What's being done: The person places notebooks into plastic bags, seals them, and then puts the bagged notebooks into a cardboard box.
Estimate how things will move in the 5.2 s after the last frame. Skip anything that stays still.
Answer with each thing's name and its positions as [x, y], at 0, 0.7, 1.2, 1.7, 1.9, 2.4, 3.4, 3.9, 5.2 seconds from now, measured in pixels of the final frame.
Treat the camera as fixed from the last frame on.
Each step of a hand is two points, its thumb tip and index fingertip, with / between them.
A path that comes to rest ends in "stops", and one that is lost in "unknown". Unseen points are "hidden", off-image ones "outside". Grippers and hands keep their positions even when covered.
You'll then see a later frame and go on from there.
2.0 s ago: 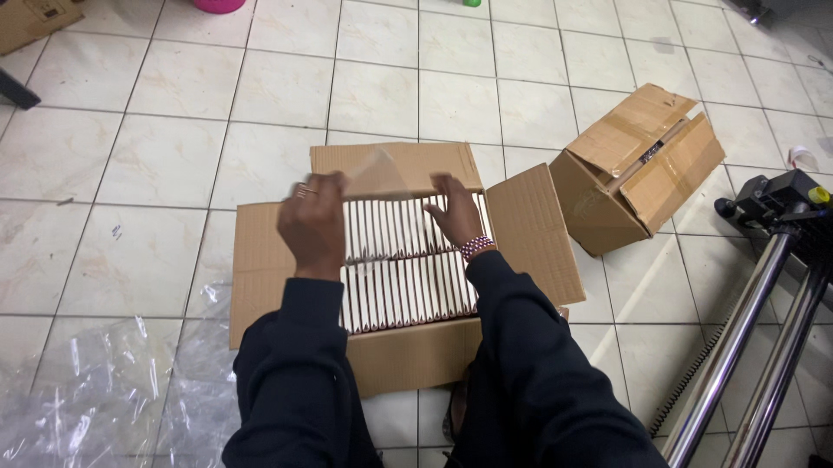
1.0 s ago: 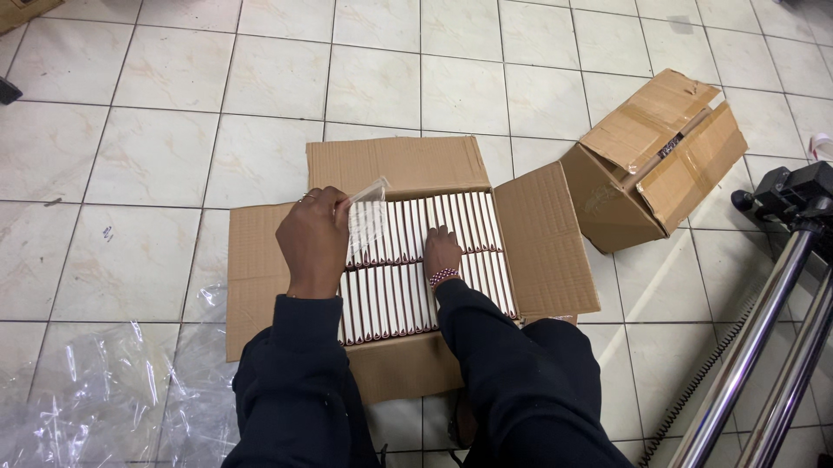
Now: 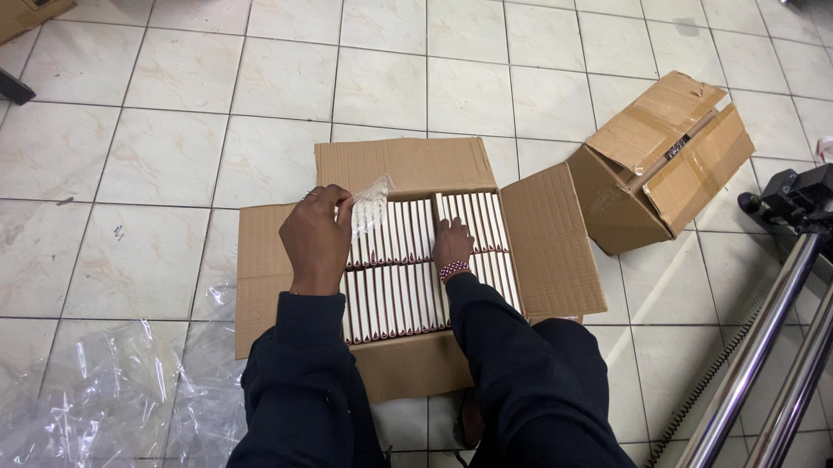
brown notebook: [440, 218] [437, 219] [437, 220] [438, 216] [438, 216] [487, 180] [494, 414] [501, 420] [555, 459]
clear plastic bag: [370, 208] [371, 211] [375, 212] [375, 206] [371, 208] [362, 203] [501, 312] [462, 299] [490, 342]
left hand: [349, 203]/[347, 204] [354, 202]/[351, 204] [356, 202]/[354, 204] [357, 200]/[354, 202] [352, 201]/[350, 203] [340, 197]/[338, 198] [501, 330]/[506, 321] [470, 355]/[479, 343] [511, 401]/[532, 384]
right hand: [443, 239]/[445, 231] [439, 242]/[440, 238] [443, 242]/[442, 241] [442, 237]/[445, 236] [443, 239]/[442, 235] [517, 180]/[535, 158] outside/[512, 448] [540, 447]/[541, 421] outside/[614, 453]

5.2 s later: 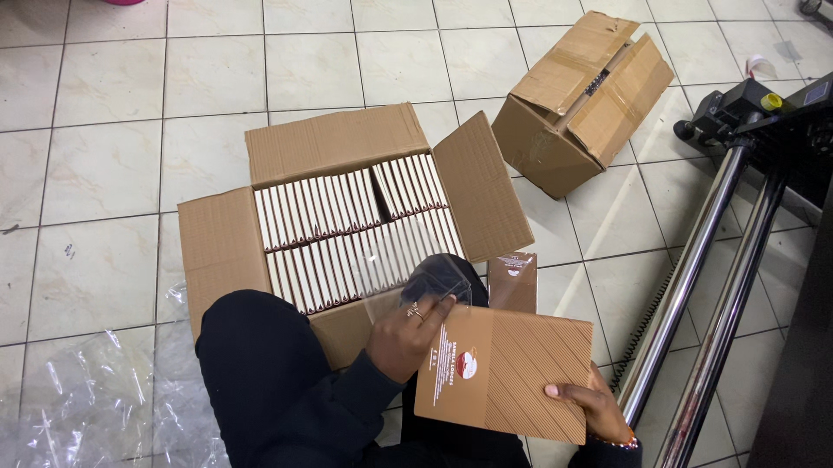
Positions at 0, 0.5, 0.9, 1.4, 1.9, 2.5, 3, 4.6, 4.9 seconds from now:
brown notebook: [504, 373] [496, 341] [500, 330] [496, 328] [493, 326] [490, 325] [470, 322] [425, 288] [427, 282]
clear plastic bag: [410, 266] [399, 256] [421, 235] [421, 242] [417, 238] [418, 226] [398, 215] [425, 285] [430, 284]
left hand: [436, 316]/[451, 297] [447, 326]/[461, 319] [400, 304]/[416, 299] [399, 316]/[416, 290] [404, 298]/[417, 291] [433, 309]/[441, 301] [433, 283]/[440, 271] [464, 321]/[465, 312] [476, 332]/[481, 326]
right hand: [552, 389]/[555, 359] [531, 370]/[536, 336] [533, 362]/[535, 338] [529, 360]/[532, 339] [512, 365]/[534, 335] [502, 367]/[534, 340] [480, 373]/[518, 341] [468, 348]/[470, 341] [485, 336]/[483, 319]

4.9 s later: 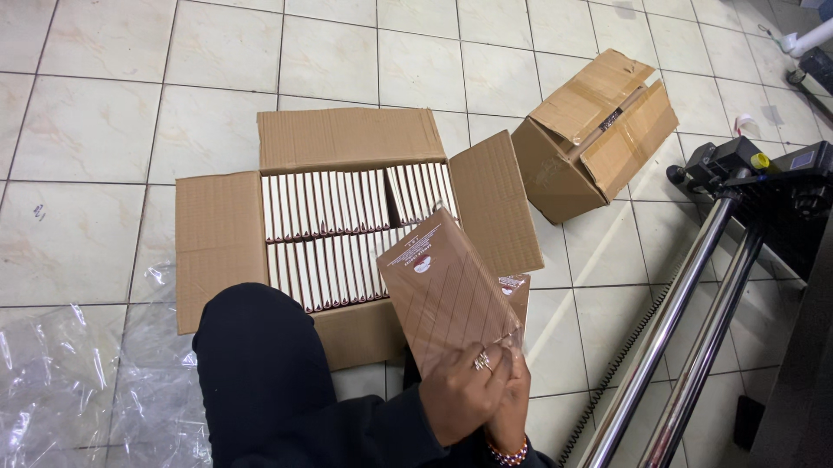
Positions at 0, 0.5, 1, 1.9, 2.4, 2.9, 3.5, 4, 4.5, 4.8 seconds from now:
brown notebook: [446, 296] [498, 289] [502, 271] [391, 287] [413, 314] [396, 330] [388, 316] [383, 309] [392, 311] [392, 314]
clear plastic bag: [449, 299] [495, 302] [506, 281] [412, 291] [430, 310] [406, 324] [388, 315] [384, 323] [392, 319] [393, 320]
left hand: [504, 357]/[507, 350] [521, 376]/[519, 375] [551, 413]/[565, 405] [406, 345]/[371, 299] [329, 361]/[326, 318] [334, 397]/[328, 339] [342, 308]/[341, 294] [334, 369]/[358, 335] [356, 413]/[363, 401] [355, 410]/[357, 401]

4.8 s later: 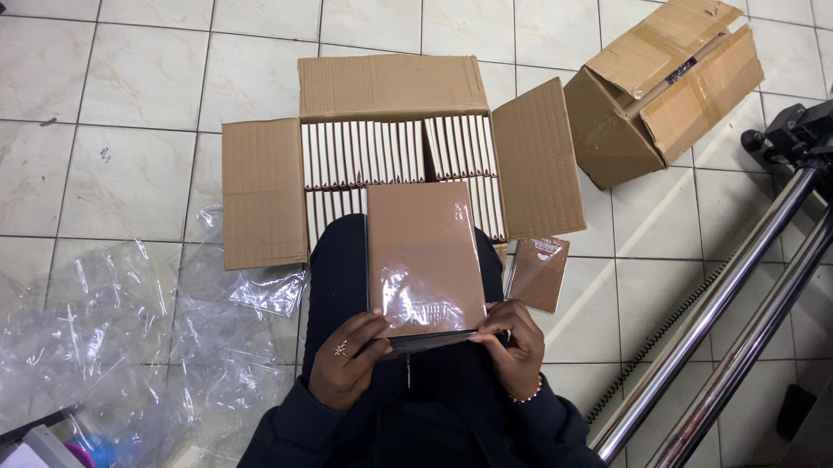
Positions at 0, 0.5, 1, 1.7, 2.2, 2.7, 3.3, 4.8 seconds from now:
brown notebook: [424, 260] [416, 254] [420, 247] [418, 254] [426, 247] [421, 255] [424, 252] [454, 239]
clear plastic bag: [424, 266] [416, 254] [420, 247] [418, 254] [426, 247] [421, 255] [424, 252] [454, 239]
left hand: [384, 348]/[386, 340] [370, 337]/[375, 338] [379, 320]/[372, 321] [379, 331]/[376, 337] [377, 316]/[370, 321] [374, 323]/[371, 329] [369, 321]/[385, 297] [417, 297]/[428, 270]
right hand: [473, 329]/[482, 331] [459, 319]/[468, 322] [457, 312]/[467, 319] [462, 316]/[472, 321] [462, 312]/[473, 318] [463, 311]/[476, 318] [472, 304]/[478, 311] [450, 312]/[449, 287]

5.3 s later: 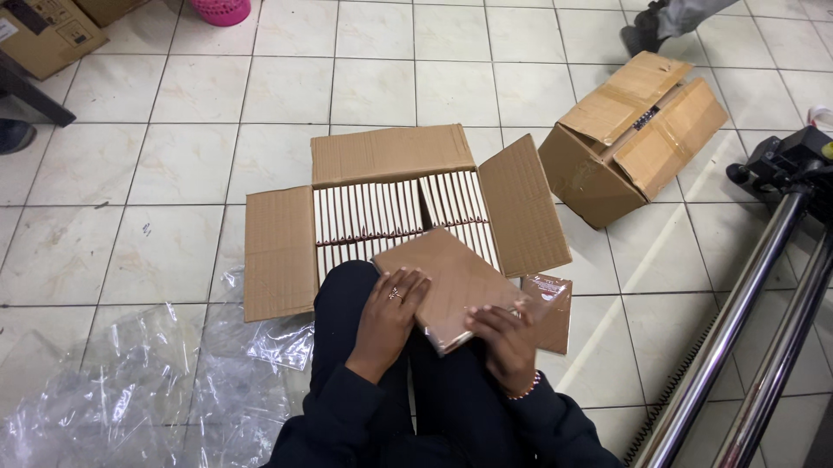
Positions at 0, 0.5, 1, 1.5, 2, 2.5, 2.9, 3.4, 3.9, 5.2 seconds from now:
brown notebook: [452, 289] [482, 291] [486, 328] [628, 320] [543, 320] [543, 323] [540, 309] stops
clear plastic bag: [452, 289] [482, 289] [486, 328] [628, 320] [543, 320] [543, 323] [540, 309] stops
clear plastic bag: hidden hidden hidden hidden hidden hidden hidden [233, 450] [173, 419] [373, 320]
left hand: [413, 303]/[428, 281] [440, 295]/[437, 275] [459, 339]/[448, 309] [454, 329]/[452, 319] [458, 329]/[459, 322] [328, 305]/[334, 302] [184, 390]/[169, 392] [274, 428]/[221, 418] [133, 411]/[139, 396] [390, 327]/[366, 282]
right hand: [492, 340]/[470, 320] [548, 317]/[528, 298] [529, 321]/[527, 313] [648, 336]/[659, 339] [557, 352]/[560, 342] [555, 329]/[561, 328] [566, 278]/[575, 275] [579, 268]/[594, 261] [565, 266]/[581, 259] [440, 290]/[445, 266]

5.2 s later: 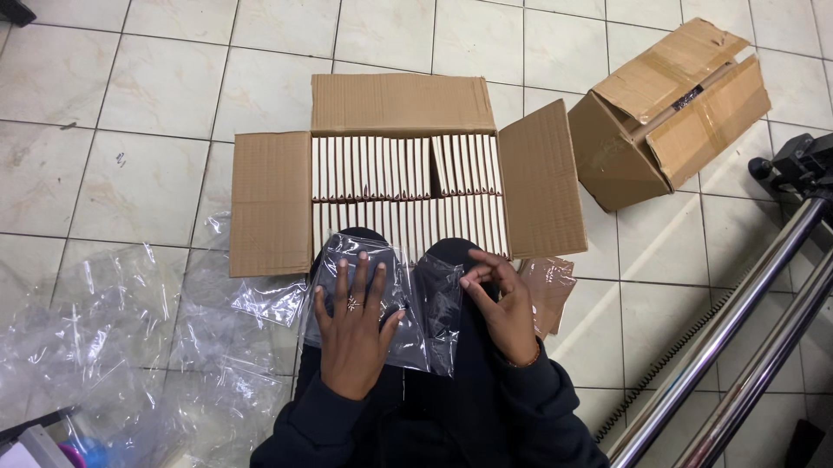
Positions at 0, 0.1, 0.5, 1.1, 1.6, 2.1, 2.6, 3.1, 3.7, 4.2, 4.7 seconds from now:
clear plastic bag: [388, 307] [389, 305] [398, 311] [405, 302] [394, 322] [399, 314] [400, 316] [406, 316] [398, 317] [408, 302] [391, 291]
left hand: [403, 313]/[382, 264] [400, 311]/[379, 263] [416, 379]/[432, 308] [360, 315]/[344, 277] [395, 295]/[406, 259] [390, 291]/[402, 256] [384, 286]/[399, 258] [380, 285]/[398, 257] [377, 283]/[393, 255] [326, 397]/[340, 298] [298, 264]/[291, 250]
right hand: [463, 281]/[471, 254] [461, 279]/[463, 261] [472, 277]/[477, 281] [486, 285]/[487, 272] [458, 279]/[458, 274] [490, 278]/[486, 280] [462, 324]/[460, 304] [483, 341]/[482, 341] [456, 359]/[461, 360] [540, 291]/[535, 292] [510, 304]/[493, 299]

